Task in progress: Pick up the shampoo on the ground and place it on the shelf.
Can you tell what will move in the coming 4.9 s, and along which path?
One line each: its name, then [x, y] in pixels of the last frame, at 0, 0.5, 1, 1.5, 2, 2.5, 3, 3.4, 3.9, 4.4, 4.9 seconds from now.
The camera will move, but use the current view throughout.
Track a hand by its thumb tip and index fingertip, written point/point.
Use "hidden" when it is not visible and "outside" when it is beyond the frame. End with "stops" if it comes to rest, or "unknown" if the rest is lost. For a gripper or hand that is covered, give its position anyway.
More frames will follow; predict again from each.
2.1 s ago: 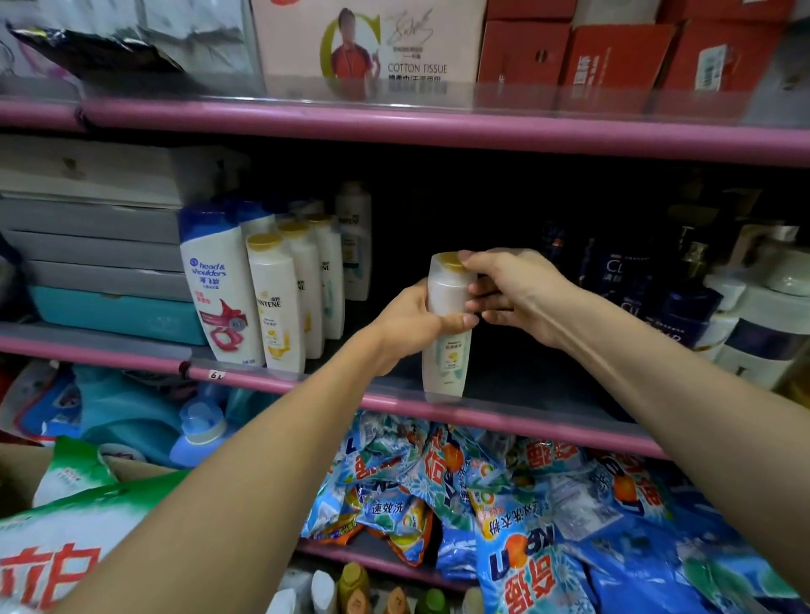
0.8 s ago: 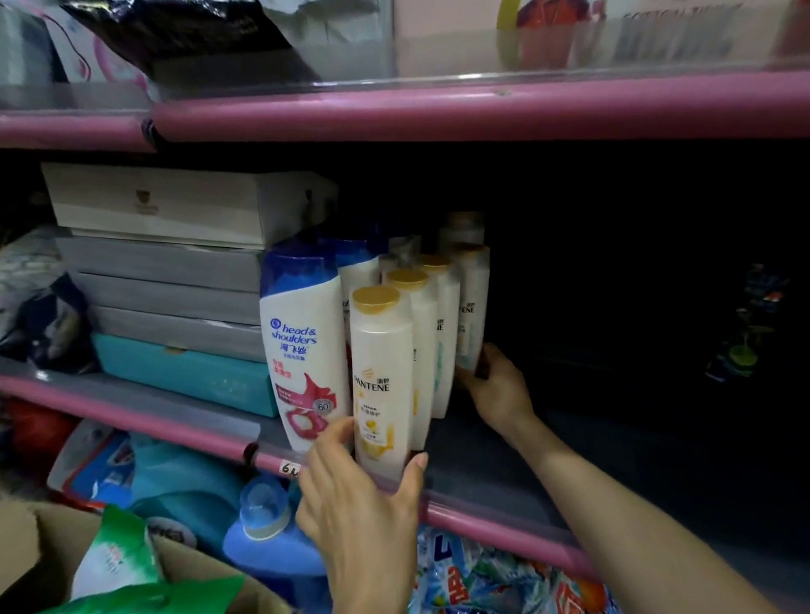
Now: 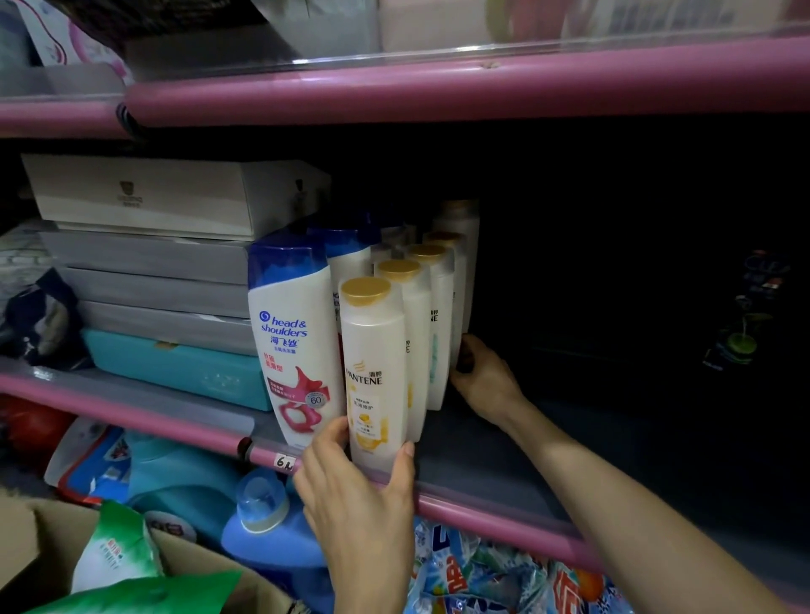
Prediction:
left hand: [407, 448]/[350, 417] [406, 442]/[346, 416] [405, 444]/[347, 418] [401, 439]/[350, 422] [400, 439]/[347, 423] [398, 444]/[348, 427] [397, 443]/[345, 427] [399, 447]/[344, 427] [399, 443]/[345, 425] outside outside
right hand: [437, 363]/[445, 339] [418, 395]/[430, 367] [418, 386]/[421, 364] [402, 426]/[414, 384] [394, 411]/[399, 382] [416, 383]/[423, 356] [417, 398]/[423, 359] [430, 357]/[442, 327] [432, 364]/[441, 331] [496, 533]/[472, 509] outside

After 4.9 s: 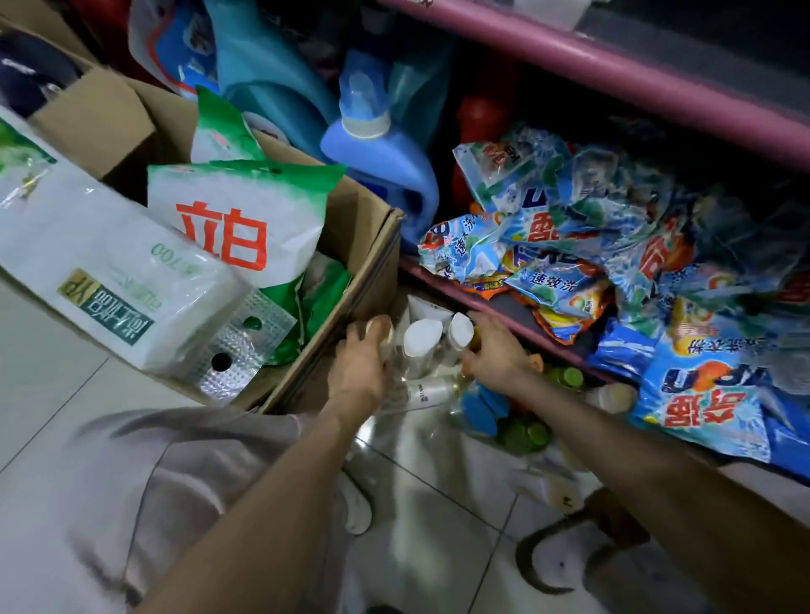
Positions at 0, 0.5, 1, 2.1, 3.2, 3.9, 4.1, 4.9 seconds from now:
large white Pantene bottle with gold cap: [380, 342] [388, 348] [374, 329] hidden outside outside outside outside
small white Clear bottle with pink label: [457, 342] [456, 335] [566, 314] outside outside stops
left hand: [389, 358]/[388, 316] [390, 352]/[389, 319] [376, 316]/[368, 246] unknown
right hand: [461, 346]/[468, 310] [460, 336]/[460, 309] [621, 320]/[644, 280] unknown

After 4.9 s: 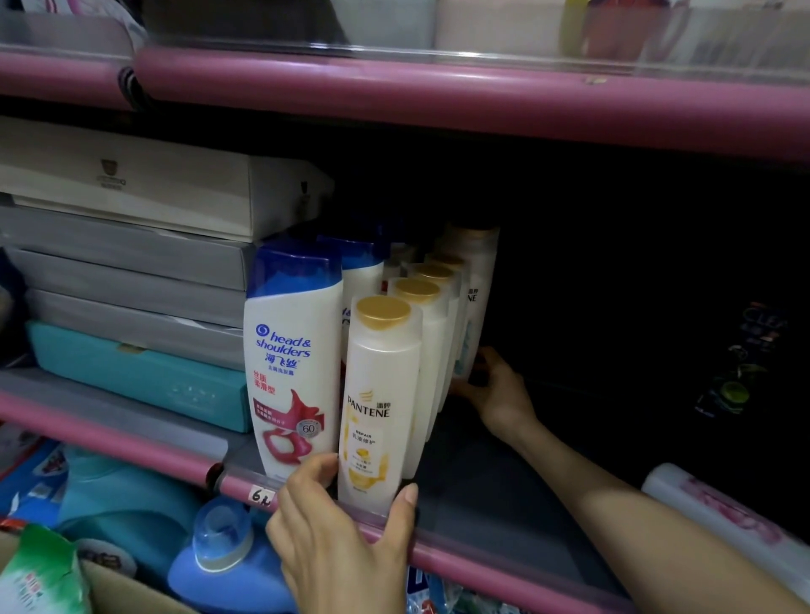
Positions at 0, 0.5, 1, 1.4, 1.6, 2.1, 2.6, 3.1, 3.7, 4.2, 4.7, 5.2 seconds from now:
large white Pantene bottle with gold cap: [473, 299] [458, 288] [455, 260] [452, 251] [451, 255] [441, 265] [440, 253] [449, 273] [462, 302] [495, 323] stops
small white Clear bottle with pink label: [734, 525] [734, 525] [734, 525] [734, 525] [734, 525] [734, 525] [734, 525] [734, 525] [734, 525] [748, 531] [731, 510] [664, 460]
left hand: [426, 509]/[349, 460] [422, 504]/[346, 457] [417, 498]/[342, 455] [415, 498]/[339, 457] [411, 491]/[337, 454] [405, 490]/[334, 449] [403, 485]/[335, 449] [409, 474]/[339, 440] [393, 477]/[336, 453] [575, 556]/[538, 482] outside/[755, 516] [773, 601]/[729, 525]
right hand: [440, 378]/[462, 347] [436, 383]/[444, 362] [485, 275]/[479, 251] [457, 242]/[442, 226] [461, 244]/[421, 242] [431, 293]/[401, 259] [442, 268]/[401, 236] [405, 301]/[376, 274] [448, 275]/[428, 228] [759, 560]/[724, 478] [809, 552]/[751, 517] outside/[753, 452]

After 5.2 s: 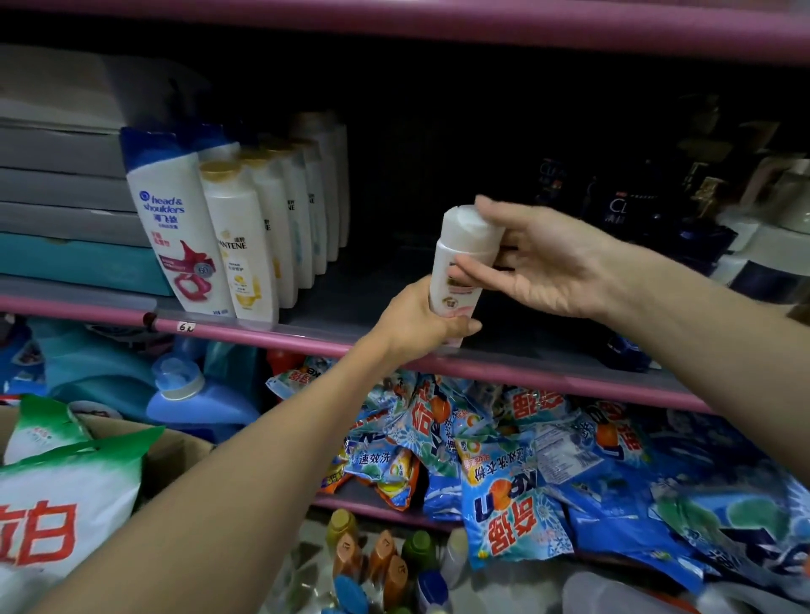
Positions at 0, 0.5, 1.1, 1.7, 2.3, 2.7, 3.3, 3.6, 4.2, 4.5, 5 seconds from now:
small white Clear bottle with pink label: [461, 272] [451, 273] [454, 275] [383, 263] [302, 249] [300, 253] [293, 255] stops
blue L'Oreal shampoo bottle: [351, 598] [351, 598] [351, 598] [351, 598] [351, 598] [351, 598] [351, 598] [351, 598] [344, 591] [341, 589] [372, 574]
left hand: [481, 323]/[471, 292] [475, 318]/[466, 297] [474, 320]/[467, 294] [401, 307]/[361, 292] [322, 304]/[279, 299] [311, 310]/[272, 298] [275, 543]/[278, 538] [275, 588]/[246, 559] [287, 562]/[258, 555] [285, 563]/[261, 556] [262, 561]/[241, 544]
right hand: [470, 205]/[453, 234] [454, 199]/[452, 208] [456, 199]/[446, 188] [362, 224]/[378, 189] [272, 211]/[294, 177] [270, 212]/[297, 176] [317, 471]/[311, 476] [324, 567]/[331, 543] [313, 573]/[316, 527] [330, 585]/[350, 549] [373, 550]/[393, 543]

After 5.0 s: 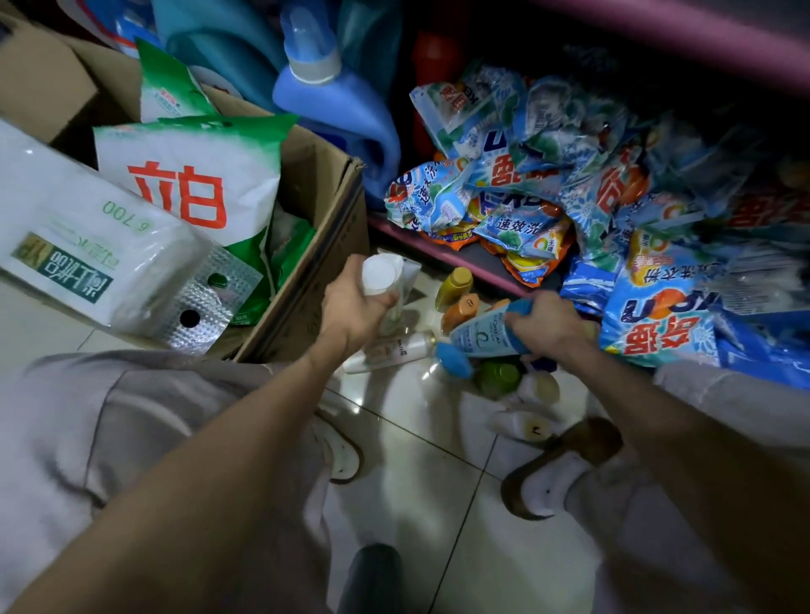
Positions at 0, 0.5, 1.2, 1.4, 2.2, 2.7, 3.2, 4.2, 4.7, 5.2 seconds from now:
large white Clear bottle with green label: [385, 294] [509, 208] hidden hidden hidden outside outside outside outside outside
blue L'Oreal shampoo bottle: [494, 332] outside outside outside stops
left hand: [398, 288]/[376, 267] [545, 101]/[534, 16] unknown
right hand: [506, 313]/[523, 313] outside outside outside outside outside outside outside outside outside

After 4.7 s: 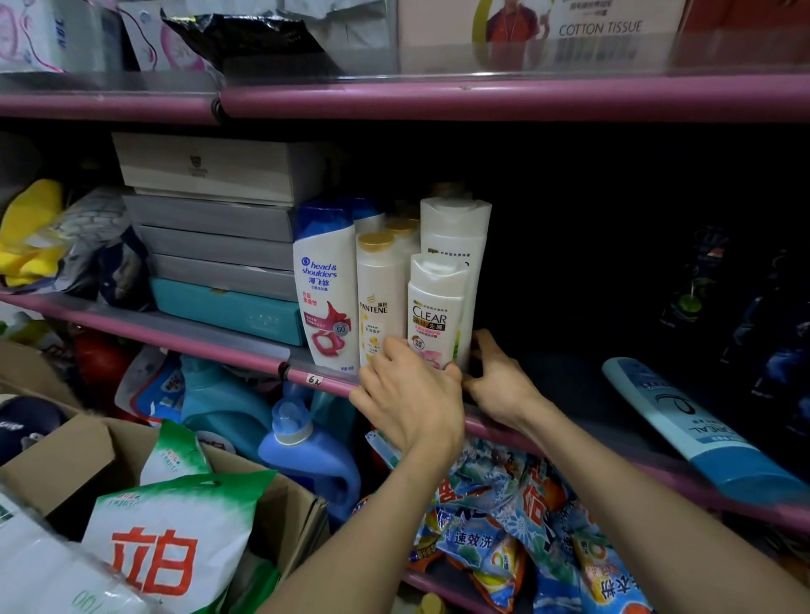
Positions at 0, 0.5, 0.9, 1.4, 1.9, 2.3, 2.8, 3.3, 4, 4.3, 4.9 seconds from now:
blue L'Oreal shampoo bottle: [696, 428] [696, 428] [696, 428] [696, 428] [677, 414] [663, 403] [708, 406] [640, 367] outside outside outside
left hand: [445, 361]/[405, 352] [447, 352]/[398, 340] [448, 353]/[397, 342] [454, 355]/[402, 344] [556, 457]/[530, 401] [757, 544]/[691, 423] [748, 469]/[746, 353] [706, 377]/[664, 264] outside outside outside
right hand: [446, 369]/[460, 332] [444, 373]/[457, 333] [449, 374]/[459, 335] [450, 377]/[459, 332] [589, 408]/[593, 354] [677, 445]/[671, 398] [701, 379]/[672, 379] [692, 299]/[650, 295] outside outside outside

